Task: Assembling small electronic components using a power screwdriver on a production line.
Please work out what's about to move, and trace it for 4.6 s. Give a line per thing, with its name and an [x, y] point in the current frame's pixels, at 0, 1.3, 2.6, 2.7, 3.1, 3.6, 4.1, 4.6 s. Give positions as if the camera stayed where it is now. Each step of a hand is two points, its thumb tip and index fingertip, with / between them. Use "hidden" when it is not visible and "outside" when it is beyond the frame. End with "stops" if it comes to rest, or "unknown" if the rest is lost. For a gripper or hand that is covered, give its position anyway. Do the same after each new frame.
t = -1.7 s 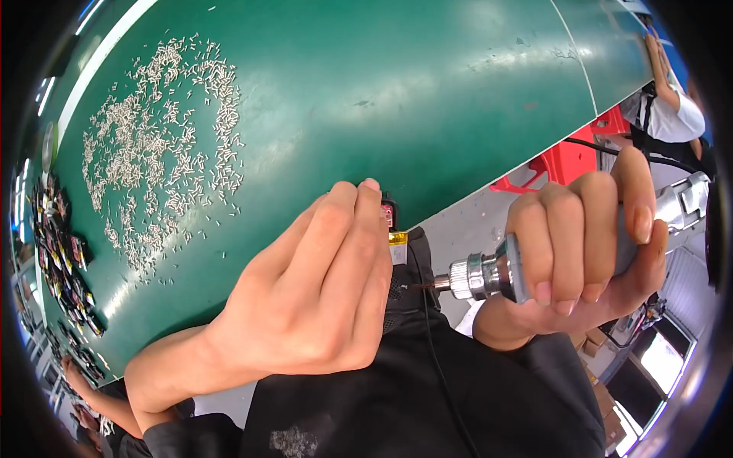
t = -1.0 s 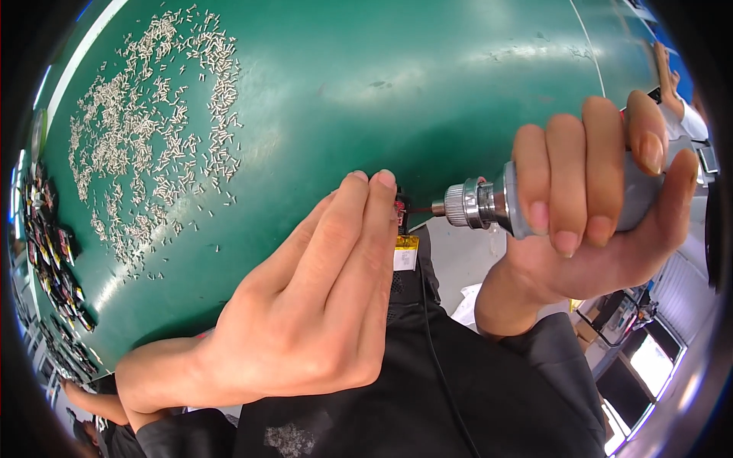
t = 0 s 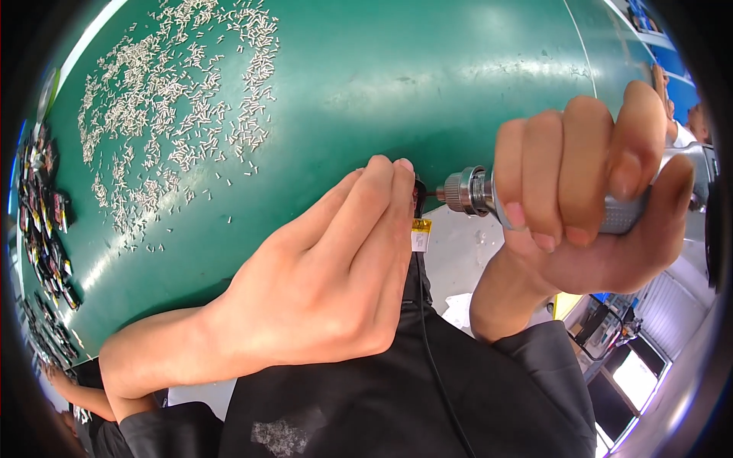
grey electric screwdriver: [584, 191] [534, 168] [535, 285] [524, 305] [499, 321] [501, 287] [515, 154] [524, 148]
small black module with battery: [418, 206] hidden [59, 212] stops
left hand: [359, 237]/[381, 197] [89, 173]/[81, 157] [256, 315]/[258, 306] [240, 332]/[261, 320] [235, 341]/[264, 321] [275, 289]/[273, 289] unknown
right hand: [683, 161]/[623, 182] [553, 129]/[536, 138] [680, 231]/[663, 257] [686, 268]/[664, 297] [673, 283]/[648, 318] [646, 240]/[621, 268] [545, 117]/[526, 127] [534, 114]/[515, 123]

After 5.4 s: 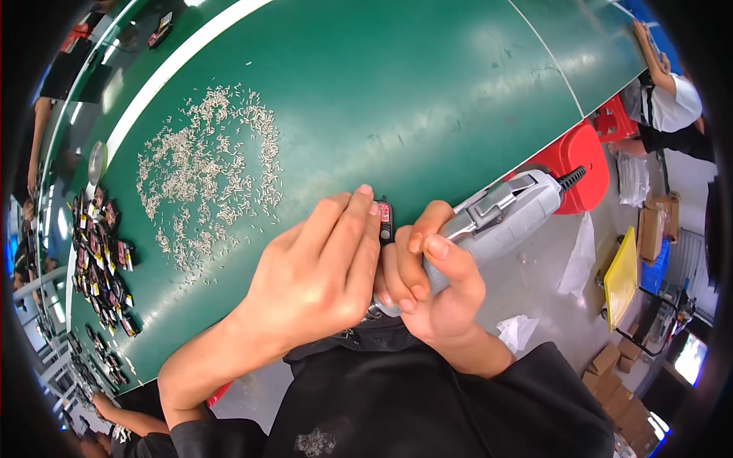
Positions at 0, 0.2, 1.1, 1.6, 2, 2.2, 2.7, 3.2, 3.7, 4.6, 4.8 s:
grey electric screwdriver: [470, 240] [468, 237] [501, 163] [450, 182] [493, 139] [547, 161] [459, 165] [469, 169] [474, 173] stops
small black module with battery: [384, 221] [381, 218] [373, 221] [378, 227] [353, 227] [287, 263] hidden hidden hidden hidden hidden
left hand: [346, 245]/[367, 209] [351, 251]/[369, 212] [347, 255]/[359, 218] [352, 257]/[366, 219] [343, 265]/[351, 220] [297, 282]/[297, 244] [128, 224]/[115, 204] [144, 196]/[140, 188] [136, 195]/[128, 189] [171, 147]/[160, 148] [239, 172]/[227, 172]
right hand: [439, 237]/[422, 248] [434, 233]/[422, 240] [585, 91]/[518, 115] [517, 76]/[455, 159] [513, 162]/[464, 152] [612, 141]/[571, 115] [470, 130]/[456, 144] [479, 136]/[462, 153] [480, 136]/[464, 153] [479, 134]/[466, 152] [500, 126]/[483, 139]

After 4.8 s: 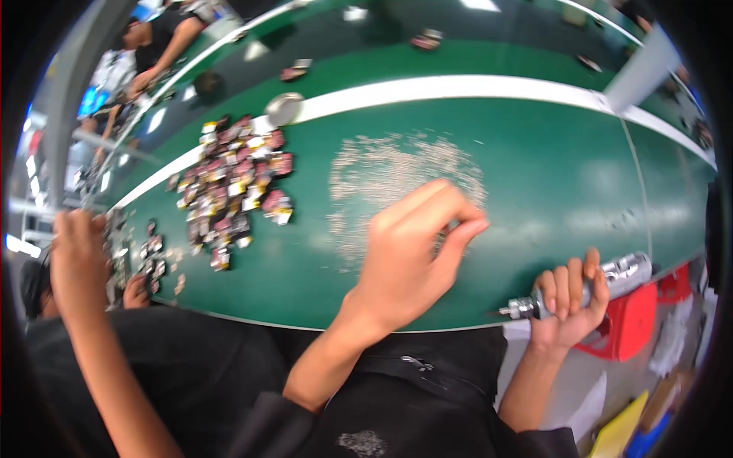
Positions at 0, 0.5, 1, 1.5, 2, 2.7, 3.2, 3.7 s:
grey electric screwdriver: [581, 289] [581, 295] [581, 304] [586, 303] [598, 285] [588, 271] stops
small black module with battery: [294, 71] [294, 71] [294, 71] [294, 71] [294, 71] [258, 88] [245, 94] [299, 66]
left hand: [476, 225]/[473, 221] [467, 292]/[473, 310] [463, 300]/[472, 316] [467, 295]/[461, 308] [497, 296]/[490, 296] [287, 81]/[267, 81] [241, 103]/[235, 90] [291, 76]/[300, 63]

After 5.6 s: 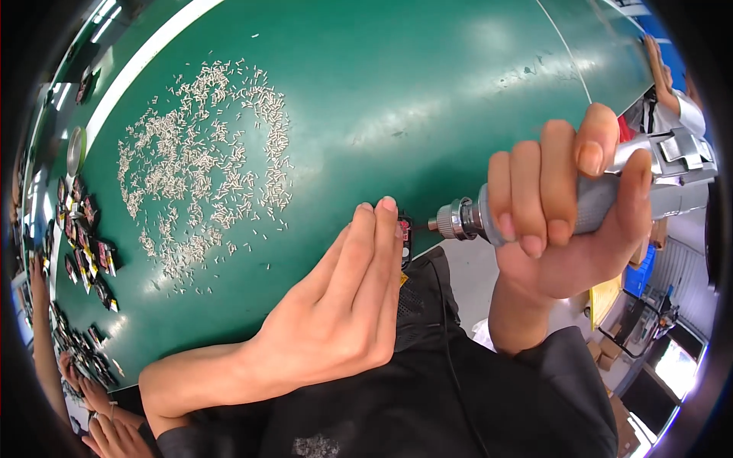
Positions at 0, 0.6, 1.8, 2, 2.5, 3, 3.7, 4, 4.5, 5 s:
grey electric screwdriver: [578, 204] [537, 202] [528, 157] [520, 152] [526, 158] [519, 159] [514, 157] [523, 159] [515, 167] [524, 276]
small black module with battery: [404, 240] [410, 224] hidden hidden hidden hidden hidden hidden hidden hidden
heap of small black modules: [82, 235] [82, 235] [103, 243] [104, 258] [111, 252] [92, 301] [88, 325] stops
left hand: [351, 270]/[376, 232] [365, 294]/[375, 240] [80, 191]/[67, 186] [73, 250]/[66, 262] [55, 251]/[50, 262] [90, 248]/[74, 240] [172, 302]/[162, 291] [173, 301]/[164, 292] [163, 304]/[159, 307] [306, 324]/[302, 321]
right hand: [652, 158]/[601, 173] [597, 175]/[562, 178] [526, 132]/[510, 140] [520, 127]/[504, 137] [528, 130]/[511, 140] [523, 121]/[510, 133] [531, 119]/[520, 130] [535, 117]/[524, 128] [536, 119]/[524, 130] [654, 222]/[629, 234]

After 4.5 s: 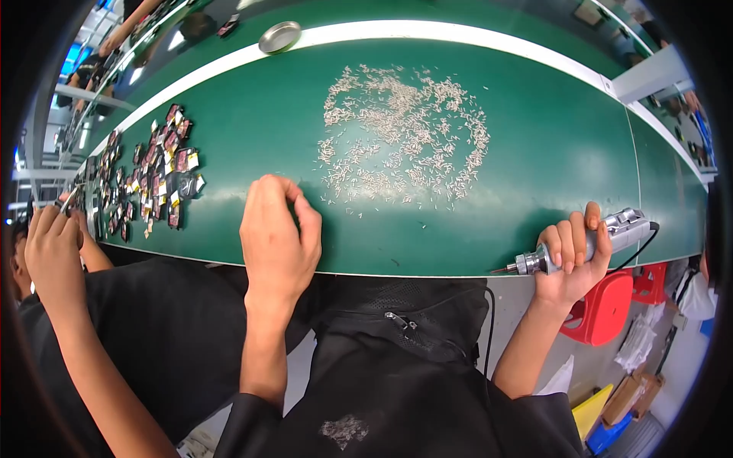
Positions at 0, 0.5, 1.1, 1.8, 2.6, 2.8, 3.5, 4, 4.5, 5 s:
grey electric screwdriver: [584, 245] [584, 280] [580, 280] [601, 268] [587, 251] [588, 252] [577, 292] [560, 289] [594, 289] [605, 262]
small black module with battery: [229, 25] [229, 25] [229, 25] [229, 25] [198, 43] [198, 45] [520, 237] [521, 247] [514, 256] [513, 259]
left hand: [297, 199]/[296, 198] [450, 268]/[451, 264] [465, 272]/[464, 278] [498, 275]/[499, 265] [203, 47]/[191, 49] [193, 49]/[192, 50] [479, 244]/[513, 223] [487, 250]/[507, 233] [479, 260]/[504, 241] [473, 261]/[505, 242]
right hand: [604, 223]/[597, 226] [645, 267]/[632, 264] [641, 270]/[629, 265] [624, 247]/[616, 251] [601, 235]/[593, 238] [606, 236]/[598, 238] [593, 287]/[582, 285] [548, 276]/[539, 274] [619, 288]/[599, 283] [655, 257]/[627, 244]

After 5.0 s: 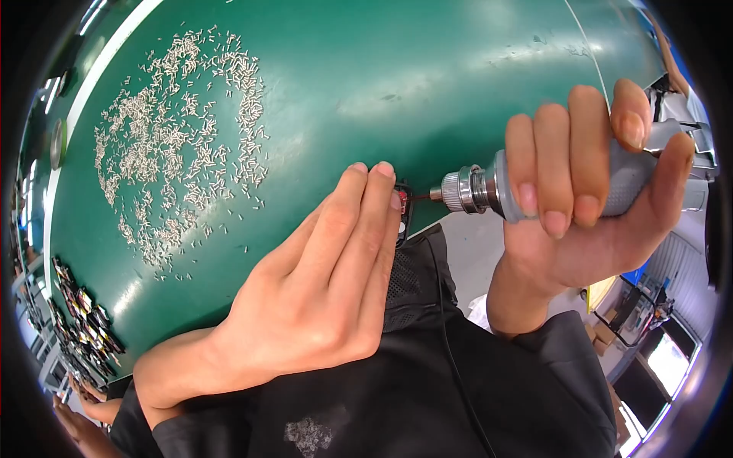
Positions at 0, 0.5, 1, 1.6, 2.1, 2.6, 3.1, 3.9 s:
grey electric screwdriver: [578, 181] [558, 191] [629, 152] [541, 122] [542, 130] [559, 179] [572, 249] [571, 261]
left hand: [346, 242]/[372, 197] [355, 241]/[372, 199] [269, 228]/[275, 164] [86, 172]/[86, 157] [101, 156]/[94, 156] [262, 237]/[263, 240] [267, 291]/[295, 286] [301, 261]/[301, 264]
right hand: [680, 150]/[627, 142] [678, 170]/[595, 175] [692, 166]/[657, 116] [556, 87]/[539, 89] [557, 91]/[542, 97] [631, 128]/[611, 131] [695, 210]/[686, 204] [695, 217]/[688, 244]

